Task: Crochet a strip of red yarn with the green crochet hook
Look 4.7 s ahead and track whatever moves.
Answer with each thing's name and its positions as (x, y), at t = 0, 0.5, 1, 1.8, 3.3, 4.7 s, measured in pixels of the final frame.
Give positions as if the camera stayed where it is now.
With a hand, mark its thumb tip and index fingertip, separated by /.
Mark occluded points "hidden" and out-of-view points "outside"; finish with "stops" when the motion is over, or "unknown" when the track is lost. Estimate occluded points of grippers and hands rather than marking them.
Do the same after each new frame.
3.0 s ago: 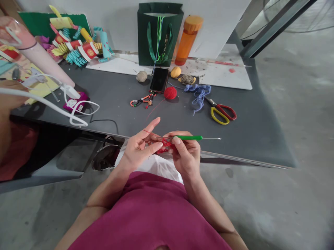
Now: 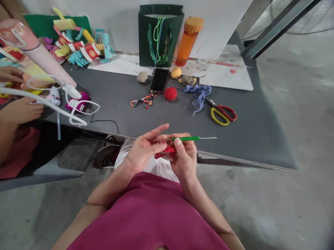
green crochet hook: (186, 139) (184, 158) (197, 144) (188, 140) (197, 143) (203, 188)
red crocheted strip: (165, 151) (163, 153) (166, 152) (166, 151) (165, 151) (167, 171)
left hand: (168, 146)/(167, 126) (166, 142)/(160, 120) (165, 143)/(164, 124) (169, 150)/(169, 127) (165, 141)/(164, 126) (177, 160)/(182, 145)
right hand: (177, 138)/(173, 138) (167, 147)/(167, 144) (183, 141)/(180, 140) (177, 138)/(175, 139) (185, 140)/(182, 139) (169, 108)/(167, 106)

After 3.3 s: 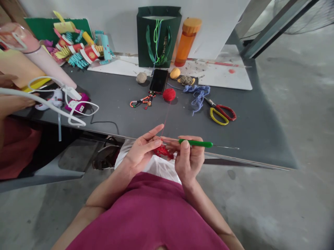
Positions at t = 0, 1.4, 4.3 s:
green crochet hook: (195, 143) (201, 187) (178, 144)
red crocheted strip: (163, 151) (165, 171) (152, 150)
left hand: (163, 141)/(162, 126) (175, 159)/(180, 145) (155, 136)/(156, 124)
right hand: (183, 140)/(180, 139) (168, 109)/(165, 106) unknown

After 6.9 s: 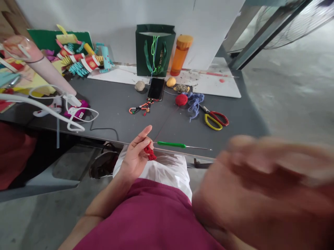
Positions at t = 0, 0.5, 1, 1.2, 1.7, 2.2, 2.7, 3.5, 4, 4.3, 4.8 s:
green crochet hook: (171, 144) (164, 133) (178, 146) (180, 148) (182, 146) (183, 143) (186, 147) (181, 150) (194, 144) (184, 145) (185, 142)
red crocheted strip: (150, 153) (147, 150) (154, 152) (156, 152) (165, 154) (165, 151) (165, 152) (162, 153) (162, 156) (164, 155) (166, 155)
left hand: (151, 140)/(149, 128) (147, 135)/(144, 124) (157, 141)/(156, 130) (160, 142)/(159, 128) (167, 150)/(163, 127) (164, 149)/(162, 126) (164, 144)/(158, 123) (164, 146)/(161, 128) (162, 146)/(162, 131) (166, 150)/(164, 131) (166, 150)/(164, 131)

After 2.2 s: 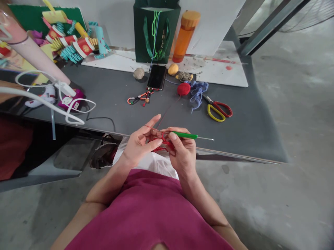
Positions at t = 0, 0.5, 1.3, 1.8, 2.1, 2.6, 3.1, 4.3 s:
green crochet hook: (184, 135) (187, 139) (181, 142) (195, 135) (185, 136) (186, 133) stops
left hand: (164, 141)/(161, 117) (163, 136)/(158, 113) (163, 137)/(160, 118) (161, 138)/(162, 122) (165, 142)/(164, 122) (165, 142)/(163, 122) (164, 141)/(162, 123) (165, 140)/(161, 121)
right hand: (169, 132)/(169, 131) (169, 136)/(169, 133) (166, 137)/(166, 136) (181, 134)/(178, 134) (173, 134)/(169, 134) stops

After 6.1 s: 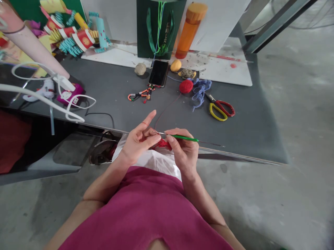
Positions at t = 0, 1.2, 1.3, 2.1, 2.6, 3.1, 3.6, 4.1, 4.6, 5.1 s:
green crochet hook: (184, 138) (172, 136) (170, 134) (163, 132) (162, 132) (166, 134) (160, 128) (176, 141) (185, 136) (182, 148)
red crocheted strip: (163, 144) (156, 138) (156, 137) (156, 136) (158, 135) (157, 138) (154, 134) (156, 142) (165, 142) (164, 148)
left hand: (162, 137)/(157, 110) (154, 128)/(156, 114) (153, 128)/(155, 115) (148, 125)/(151, 113) (147, 124)/(149, 112) (150, 126)/(152, 113) (144, 122)/(145, 106) (159, 129)/(161, 116) (163, 135)/(161, 112) (167, 141)/(158, 110)
right hand: (166, 135)/(163, 134) (163, 135)/(162, 139) (163, 135)/(164, 141) (167, 138)/(169, 142) (172, 137)/(173, 141) (170, 138)/(171, 141) (170, 133)/(164, 137) (167, 142)/(164, 126) (172, 132)/(166, 130) (166, 139)/(163, 135)

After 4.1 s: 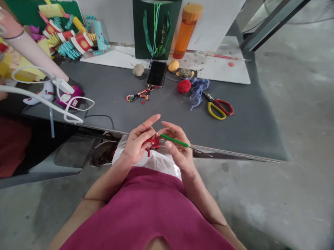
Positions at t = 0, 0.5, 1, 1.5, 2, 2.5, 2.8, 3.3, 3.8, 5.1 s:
green crochet hook: (174, 140) (183, 136) (180, 147) (188, 134) (198, 131) (202, 144) (182, 159) (193, 144) (185, 135) (193, 133)
red crocheted strip: (154, 142) (164, 142) (162, 148) (168, 142) (169, 145) (169, 146) (159, 143) (168, 145) (165, 147) (164, 147)
left hand: (157, 129)/(159, 116) (161, 135)/(159, 112) (165, 140)/(156, 110) (164, 140)/(162, 116) (162, 142)/(163, 119) (162, 141)/(161, 117) (162, 139)/(157, 115) (161, 139)/(164, 122) (163, 143)/(165, 122) (161, 144)/(165, 129)
right hand: (165, 142)/(162, 126) (170, 132)/(165, 130) (164, 139)/(161, 135) (178, 129)/(173, 132) (187, 132)/(180, 137) (182, 143)/(175, 141) (167, 148)/(159, 141) (176, 141)/(172, 137) (176, 134)/(170, 133) (183, 134)/(175, 135)

